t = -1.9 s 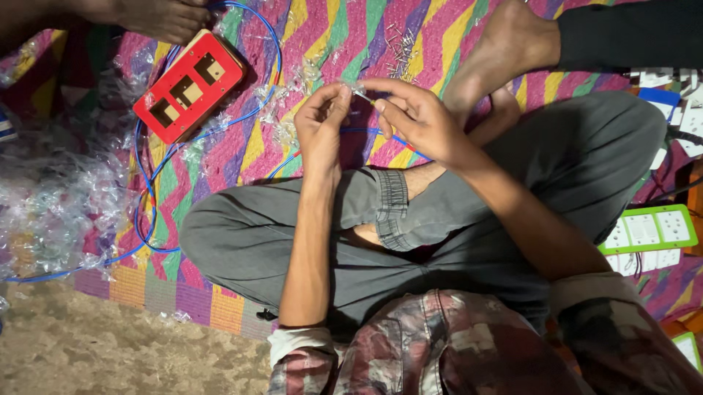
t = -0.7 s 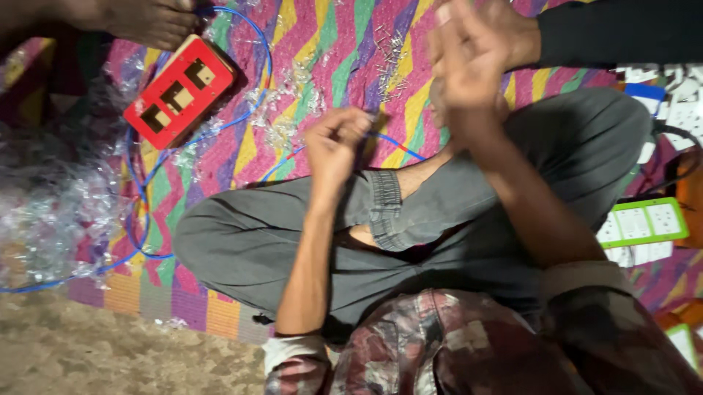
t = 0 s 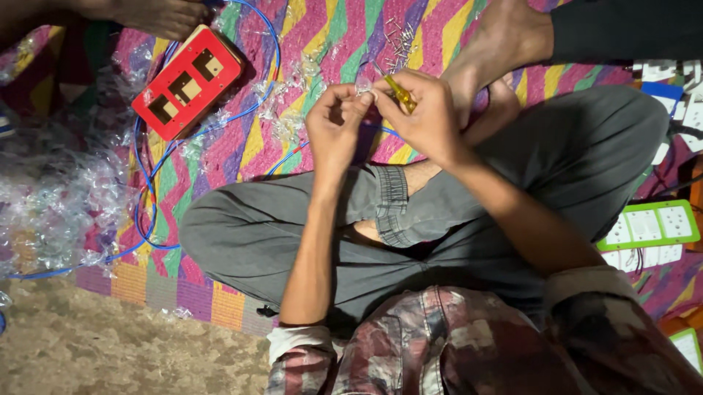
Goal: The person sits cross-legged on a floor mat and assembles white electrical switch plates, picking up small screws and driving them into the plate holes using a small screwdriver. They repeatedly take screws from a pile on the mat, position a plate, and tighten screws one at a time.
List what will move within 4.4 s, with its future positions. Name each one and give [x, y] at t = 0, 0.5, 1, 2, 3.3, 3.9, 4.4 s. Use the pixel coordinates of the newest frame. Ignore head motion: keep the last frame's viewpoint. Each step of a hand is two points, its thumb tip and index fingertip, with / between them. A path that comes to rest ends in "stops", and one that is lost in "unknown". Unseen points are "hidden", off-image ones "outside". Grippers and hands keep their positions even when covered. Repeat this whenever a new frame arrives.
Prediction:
small yellow screwdriver: [398, 91] [383, 104] [485, 32] [391, 93] [387, 99] [393, 92] [389, 98]
small clear plastic screw packet: [368, 94] [361, 101] [345, 127] [357, 101] stops
left hand: [367, 97]/[361, 95] [357, 104]/[356, 93] [346, 126]/[348, 120] [354, 100]/[354, 101] [353, 105]/[354, 107] stops
right hand: [374, 97]/[376, 92] [375, 101]/[380, 94] [452, 23]/[467, 16] [368, 103]/[364, 93] [361, 108]/[361, 101] [366, 106]/[364, 101] [363, 111]/[361, 106]

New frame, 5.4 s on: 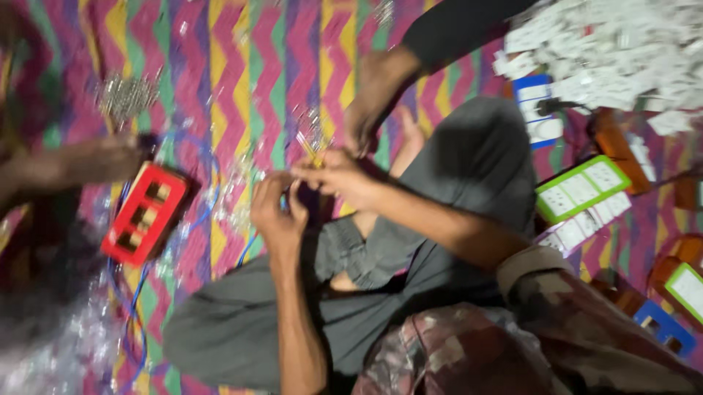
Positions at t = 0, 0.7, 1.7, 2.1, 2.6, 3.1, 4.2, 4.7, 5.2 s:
small yellow screwdriver: [312, 155] [292, 144] [301, 200] [319, 160] [313, 164] [310, 163] [315, 163] [308, 176] [314, 174]
small clear plastic screw packet: hidden hidden hidden [250, 173] [295, 184] [290, 182] [298, 183] [291, 183] [297, 190]
left hand: [291, 183]/[290, 180] [248, 192]/[243, 196] [233, 163]/[225, 151] [251, 173]/[248, 177] [295, 183]/[286, 180] [285, 174]/[268, 176] [292, 183]/[290, 181] [295, 186]/[288, 184] [292, 186]/[277, 180]
right hand: [297, 174]/[297, 174] [299, 149]/[295, 143] [299, 206]/[304, 199] [305, 168]/[317, 168] [299, 187]/[294, 181] [296, 181]/[297, 178] [301, 181]/[308, 170] [303, 185]/[302, 176] [306, 194]/[300, 186]

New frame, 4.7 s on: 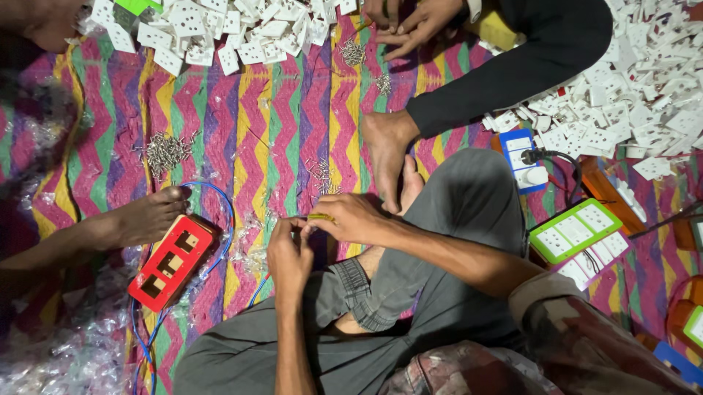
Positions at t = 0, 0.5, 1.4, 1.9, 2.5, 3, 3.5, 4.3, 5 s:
small yellow screwdriver: [319, 217] [324, 216] [307, 220] [312, 219] [315, 209] [317, 200] [326, 205] [323, 202] [320, 200]
small clear plastic screw packet: [303, 224] [308, 230] [285, 214] [293, 214] [305, 210] [302, 218] [303, 213] [297, 234] [303, 218]
left hand: [306, 226]/[300, 225] [304, 227]/[291, 222] [280, 217]/[278, 213] [294, 217]/[291, 212] [301, 222]/[300, 212] [299, 221]/[294, 217] [304, 219]/[300, 213] [315, 222]/[318, 217] [299, 220]/[301, 221]
right hand: [313, 225]/[313, 217] [316, 233]/[311, 227] [308, 225]/[291, 212] [313, 222]/[302, 216] [322, 212]/[317, 210] [305, 208]/[295, 195] [307, 213]/[308, 211] [307, 233]/[297, 224] [305, 214]/[304, 212]

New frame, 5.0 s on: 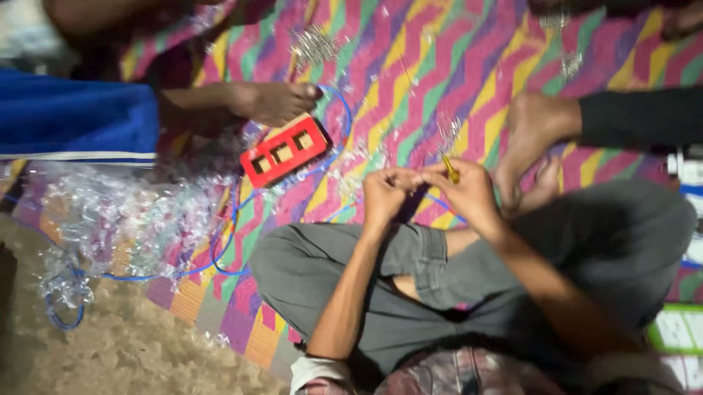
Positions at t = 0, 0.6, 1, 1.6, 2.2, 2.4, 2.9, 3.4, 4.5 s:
small yellow screwdriver: [449, 168] [461, 160] [476, 147] [439, 167] [435, 179] [439, 184] [442, 225] hidden hidden
small clear plastic screw packet: [421, 176] [402, 178] hidden hidden hidden hidden hidden hidden hidden
left hand: [415, 175]/[415, 177] [389, 178]/[396, 174] [300, 179]/[297, 181] [371, 174]/[369, 165] [374, 162]/[371, 158] [365, 172]/[364, 169] [369, 236]/[361, 231] [400, 286]/[387, 275] [371, 229]/[366, 222]
right hand: [427, 174]/[426, 171] [440, 167]/[445, 166] [457, 144]/[460, 140] [421, 165]/[425, 166] [417, 179]/[426, 173] [422, 185]/[428, 181] [420, 229]/[427, 222] [441, 274]/[430, 270] unknown

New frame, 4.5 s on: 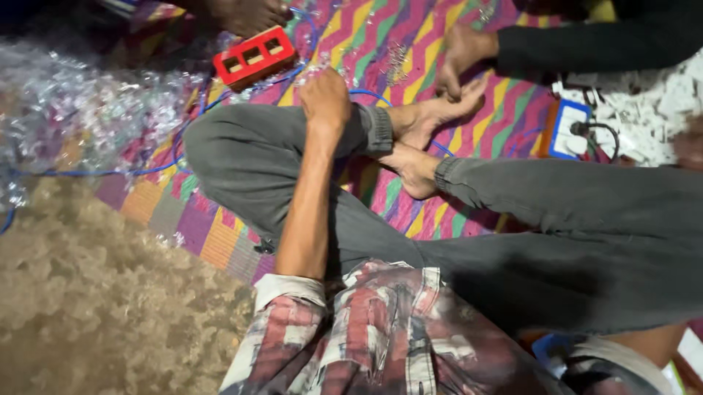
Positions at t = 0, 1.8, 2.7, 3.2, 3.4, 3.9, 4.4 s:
left hand: [334, 84]/[330, 78] [333, 114]/[331, 112] [365, 91]/[364, 83] [345, 131]/[334, 127] [362, 151]/[351, 145] [416, 169]/[401, 161] [413, 191]/[403, 190]

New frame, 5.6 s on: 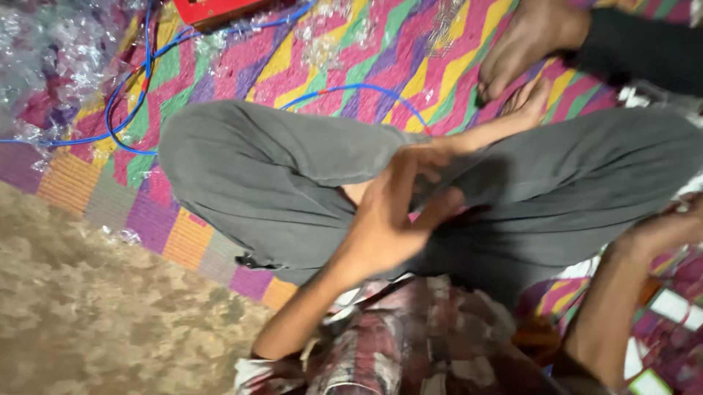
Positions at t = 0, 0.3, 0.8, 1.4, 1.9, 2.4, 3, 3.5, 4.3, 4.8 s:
small yellow screwdriver: hidden [597, 54] [476, 58] [451, 57] [439, 65] [453, 63] [470, 60] [450, 68] [462, 58] [446, 65]
small clear plastic screw packet: hidden [480, 89] [449, 54] [435, 41] [433, 49] [421, 64] [436, 59] [430, 57] [425, 57] [425, 63]
left hand: [458, 199]/[442, 153] [486, 91]/[476, 70] [440, 59]/[440, 55] [427, 45]/[427, 36] [427, 50]/[432, 40] [422, 65]/[423, 62] [433, 64]/[431, 64] [422, 62]/[427, 51] [417, 63]/[417, 57] [419, 64]/[424, 53]
right hand: [637, 159]/[653, 157] [565, 49]/[576, 42] [461, 57]/[455, 57] [453, 60]/[443, 42] [442, 67]/[442, 67] [510, 5]/[513, 3] [449, 61]/[450, 54] [440, 66]/[447, 51] [439, 55]/[433, 50] [427, 71]/[419, 69]

